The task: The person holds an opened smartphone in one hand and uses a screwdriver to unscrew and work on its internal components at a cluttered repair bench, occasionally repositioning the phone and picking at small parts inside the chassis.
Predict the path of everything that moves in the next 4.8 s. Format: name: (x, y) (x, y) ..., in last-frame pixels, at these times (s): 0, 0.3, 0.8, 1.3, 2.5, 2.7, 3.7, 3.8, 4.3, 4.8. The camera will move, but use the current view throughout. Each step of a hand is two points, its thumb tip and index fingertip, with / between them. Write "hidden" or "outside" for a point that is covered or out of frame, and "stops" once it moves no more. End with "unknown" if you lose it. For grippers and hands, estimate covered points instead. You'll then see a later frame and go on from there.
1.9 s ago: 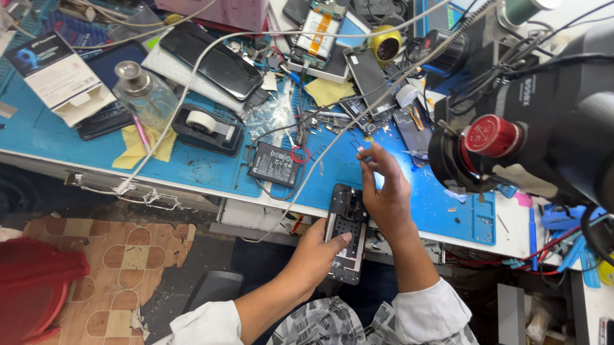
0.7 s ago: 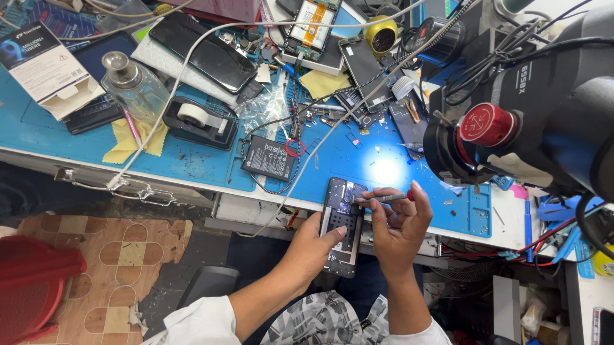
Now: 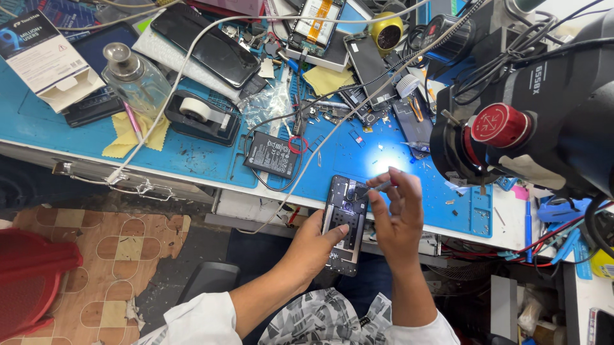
red-capped precision screwdriver: (380, 185) (373, 182) (383, 188) (396, 181) (376, 188) (374, 196) (362, 197) (364, 197) (359, 196) (359, 190)
right hand: (373, 194)/(391, 170) (362, 190)/(377, 164) (374, 196)/(396, 170) (386, 189)/(418, 165) (370, 190)/(403, 168) (367, 200)/(398, 179) (353, 204)/(373, 185) (356, 205)/(372, 187) (352, 201)/(367, 181) (365, 191)/(371, 167)

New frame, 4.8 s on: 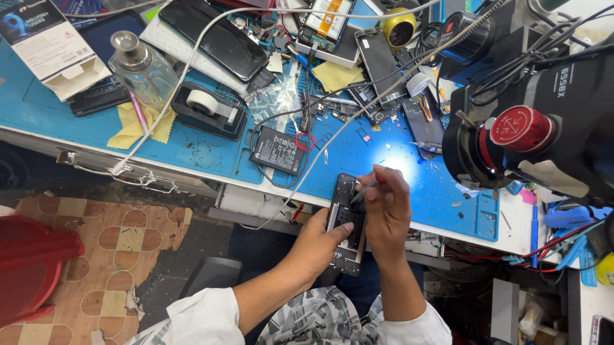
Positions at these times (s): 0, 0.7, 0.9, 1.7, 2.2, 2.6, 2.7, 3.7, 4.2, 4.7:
red-capped precision screwdriver: (366, 190) (369, 196) (373, 200) (381, 191) (384, 160) (363, 156) (377, 153) (349, 192) (349, 184) (352, 190)
right hand: (372, 191)/(378, 167) (359, 206)/(387, 176) (359, 207)/(396, 182) (362, 204)/(404, 171) (369, 167)/(402, 147) (358, 161)/(373, 143) (367, 160)/(395, 142) (344, 206)/(362, 180) (349, 190)/(354, 165) (344, 200)/(366, 167)

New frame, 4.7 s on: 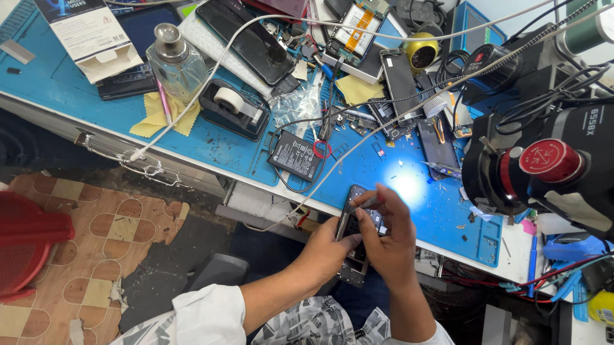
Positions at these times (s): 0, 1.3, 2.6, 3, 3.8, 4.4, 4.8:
red-capped precision screwdriver: (366, 203) (377, 174) (370, 191) (372, 187) (373, 174) (381, 183) (382, 185)
right hand: (356, 212)/(383, 182) (372, 179)/(388, 163) (358, 197)/(382, 176) (378, 190)/(385, 168) (366, 184)/(382, 156) (358, 199)/(398, 166) (361, 197)/(401, 164)

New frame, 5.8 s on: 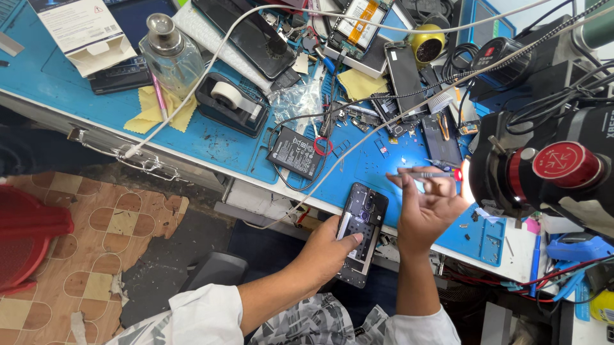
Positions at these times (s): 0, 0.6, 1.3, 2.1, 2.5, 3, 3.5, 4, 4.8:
red-capped precision screwdriver: (428, 174) (394, 184) (389, 184) (390, 181) (382, 170) (382, 171) (383, 173) (393, 183) (405, 180)
right hand: (405, 176)/(440, 169) (373, 192)/(418, 171) (370, 190)/(411, 168) (387, 185)/(404, 162) (390, 170)/(393, 147) (392, 173)/(392, 150) (383, 176)/(395, 151) (373, 191)/(414, 165) (383, 192)/(434, 165)

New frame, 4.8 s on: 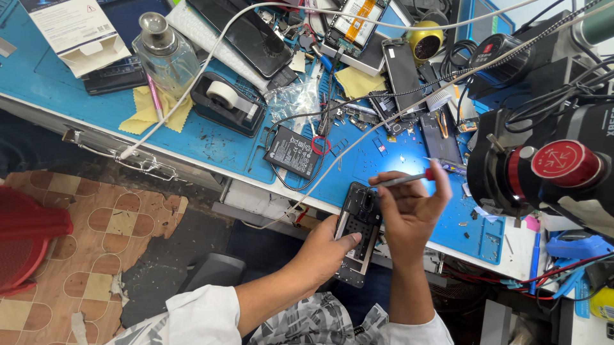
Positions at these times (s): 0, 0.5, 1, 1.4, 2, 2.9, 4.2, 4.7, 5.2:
red-capped precision screwdriver: (403, 179) (394, 174) (402, 177) (390, 177) (383, 175) (376, 164) (393, 174) (422, 176) (417, 181)
right hand: (381, 191)/(432, 163) (386, 178)/(411, 164) (382, 184)/(434, 165) (370, 185)/(416, 163) (367, 181)/(398, 157) (388, 162)/(388, 141) (368, 181)/(416, 152) (407, 181)/(448, 169) (398, 185)/(437, 173)

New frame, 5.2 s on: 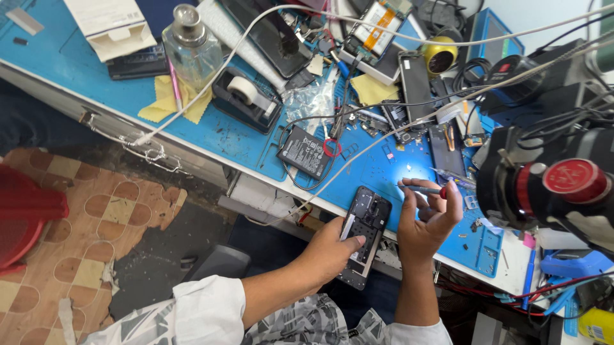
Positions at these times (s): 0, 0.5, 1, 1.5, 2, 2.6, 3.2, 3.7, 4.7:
opened black smartphone: (362, 238) (359, 235) (354, 250) (341, 262) (355, 297) (349, 266) (348, 253) stops
red-capped precision screwdriver: (423, 190) (420, 183) (451, 237) (391, 304) (428, 282) (420, 226) (399, 197) (387, 199) (381, 193)
left hand: (363, 238)/(366, 231) (360, 236)/(363, 227) (360, 255)/(362, 244) (357, 285)/(356, 264) (311, 297)/(349, 289) (360, 248)/(364, 253) (360, 233)/(361, 244) stops
right hand: (403, 192)/(444, 183) (401, 189)/(445, 175) (439, 240)/(470, 223) (366, 305)/(365, 305) (403, 282)/(402, 278) (402, 234)/(413, 226) (385, 205)/(430, 182) (371, 207)/(408, 187) (371, 198)/(390, 176)

